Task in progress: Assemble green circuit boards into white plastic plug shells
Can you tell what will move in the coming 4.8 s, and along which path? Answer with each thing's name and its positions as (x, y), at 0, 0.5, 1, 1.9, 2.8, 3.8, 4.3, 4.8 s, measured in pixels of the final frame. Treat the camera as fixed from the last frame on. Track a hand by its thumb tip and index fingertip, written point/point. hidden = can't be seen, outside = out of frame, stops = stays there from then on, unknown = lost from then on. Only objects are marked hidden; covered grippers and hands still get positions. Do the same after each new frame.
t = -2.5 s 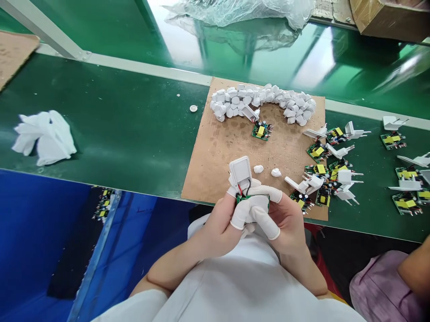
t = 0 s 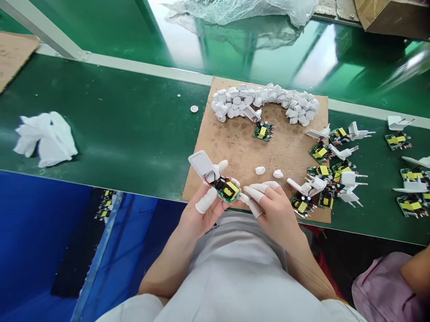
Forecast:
green circuit board with white plug: (225, 188) (252, 198) (263, 205) hidden (251, 214) hidden hidden (270, 204)
white putty lump: (245, 198) (260, 209) (262, 211) (258, 222) (239, 216) (249, 220) (250, 224) (245, 201)
left hand: (214, 185)/(220, 163) (243, 201)/(245, 174) (254, 211)/(253, 194) (249, 217)/(257, 198) (254, 222)/(264, 193) (243, 208)/(262, 195) (248, 211)/(266, 198) (252, 198)/(264, 171)
right hand: (252, 197)/(242, 190) (262, 221)/(260, 209) (258, 210)/(257, 208) (256, 227)/(253, 215) (248, 230)/(245, 216) (256, 237)/(246, 207) (252, 244)/(256, 204) (244, 219)/(250, 183)

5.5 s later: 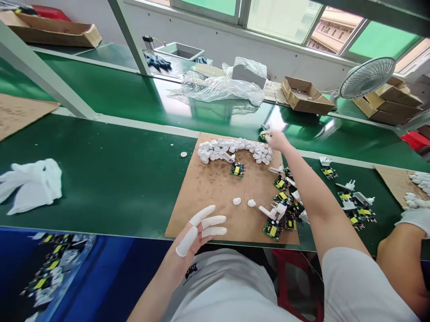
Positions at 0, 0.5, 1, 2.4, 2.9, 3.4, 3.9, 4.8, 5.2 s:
green circuit board with white plug: (273, 226) (274, 227) (260, 233) (226, 215) (227, 219) (228, 222) (226, 222) (227, 224) (224, 226)
white putty lump: (236, 201) (236, 201) (236, 201) (226, 227) (228, 229) stops
left hand: (194, 219)/(215, 209) (231, 217)/(238, 215) (240, 227)/(246, 209) (229, 220)/(224, 202) (225, 223)/(223, 206) (223, 222)/(223, 205) (228, 220)/(232, 219) (226, 222)/(229, 229) (230, 222)/(230, 223)
right hand: (259, 130)/(260, 134) (276, 219)/(267, 213) (263, 235)/(260, 235) (221, 228)/(227, 205) (228, 230)/(223, 212) (229, 229)/(223, 212) (226, 238)/(224, 211) (229, 226)/(218, 221) (233, 227)/(219, 218)

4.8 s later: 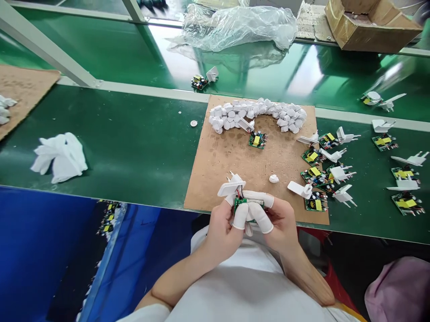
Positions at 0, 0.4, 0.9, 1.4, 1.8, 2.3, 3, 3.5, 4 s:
white putty lump: (249, 211) (247, 209) (250, 205) (248, 202) (251, 203) (251, 205) (250, 208) (250, 211) (253, 202)
left hand: (247, 203)/(249, 207) (252, 203)/(251, 202) (255, 206)/(260, 195) (244, 194)/(250, 192) (249, 206)/(258, 194) (248, 205)/(256, 193) (243, 202)/(254, 198) (247, 217)/(257, 197) (244, 205)/(259, 204)
right hand: (250, 208)/(237, 199) (255, 209)/(238, 197) (257, 196)/(242, 195) (240, 212)/(237, 186) (249, 215)/(240, 189) (250, 215)/(241, 193) (251, 203)/(240, 197) (248, 204)/(242, 203) (246, 202)/(242, 195)

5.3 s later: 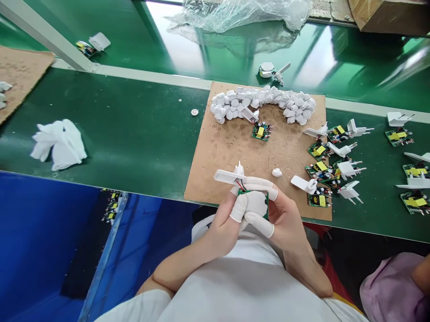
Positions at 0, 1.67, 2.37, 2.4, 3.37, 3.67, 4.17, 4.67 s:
green circuit board with white plug: (253, 202) (259, 204) (255, 202) (256, 202) (253, 203) (244, 198) (238, 189) (238, 194)
white putty lump: (277, 173) (277, 173) (277, 173) (277, 173) (277, 173) (277, 173) (275, 174) (245, 201)
left hand: (246, 192)/(257, 188) (267, 220)/(269, 206) (244, 194)/(261, 202) (244, 194)/(261, 201) unknown
right hand: (243, 220)/(244, 188) (263, 193)/(251, 194) (256, 210)/(246, 189) (257, 210)/(246, 189) (250, 213)/(244, 191) (246, 210)/(237, 187) (275, 183)/(269, 174) (249, 206)/(249, 208)

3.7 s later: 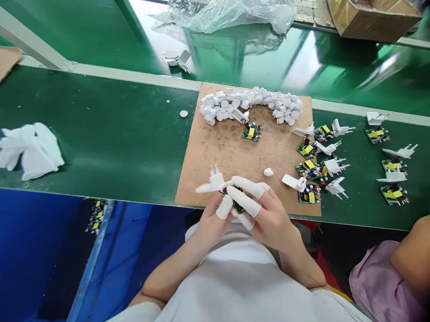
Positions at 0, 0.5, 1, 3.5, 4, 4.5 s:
green circuit board with white plug: (236, 199) (231, 191) (231, 196) (245, 219) (249, 215) (243, 214)
white putty lump: (268, 172) (266, 175) (237, 203) (237, 225) (244, 219) (238, 219)
left hand: (229, 193)/(240, 187) (226, 191)/(227, 179) (235, 208)/(228, 184) (226, 224)/(246, 201) (244, 209)/(244, 203) (239, 199)/(235, 195)
right hand: (239, 212)/(228, 189) (267, 183)/(261, 175) (241, 207)/(241, 210) (242, 239)/(241, 222) (245, 232)/(245, 213) (238, 227)/(235, 218)

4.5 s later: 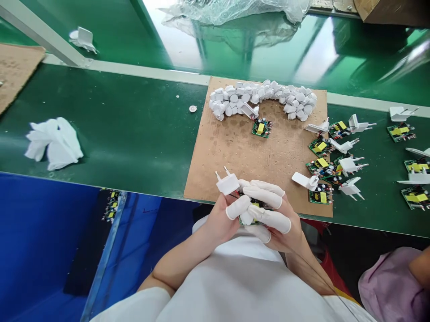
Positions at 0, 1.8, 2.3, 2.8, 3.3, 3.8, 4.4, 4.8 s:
green circuit board with white plug: (250, 211) (253, 204) (266, 175) (295, 112) hidden hidden hidden hidden
green circuit board with white plug: (340, 130) (340, 130) (340, 130) (340, 130) (345, 128) (284, 146) (250, 137) (247, 135)
left hand: (249, 195)/(243, 191) (250, 196)/(246, 192) (232, 171)/(258, 164) (182, 178)/(202, 178) (273, 178)/(272, 180) (278, 136)/(286, 156) (246, 131)/(253, 134) (247, 125)/(251, 132)
right hand: (246, 223)/(244, 214) (248, 226)/(249, 185) unknown

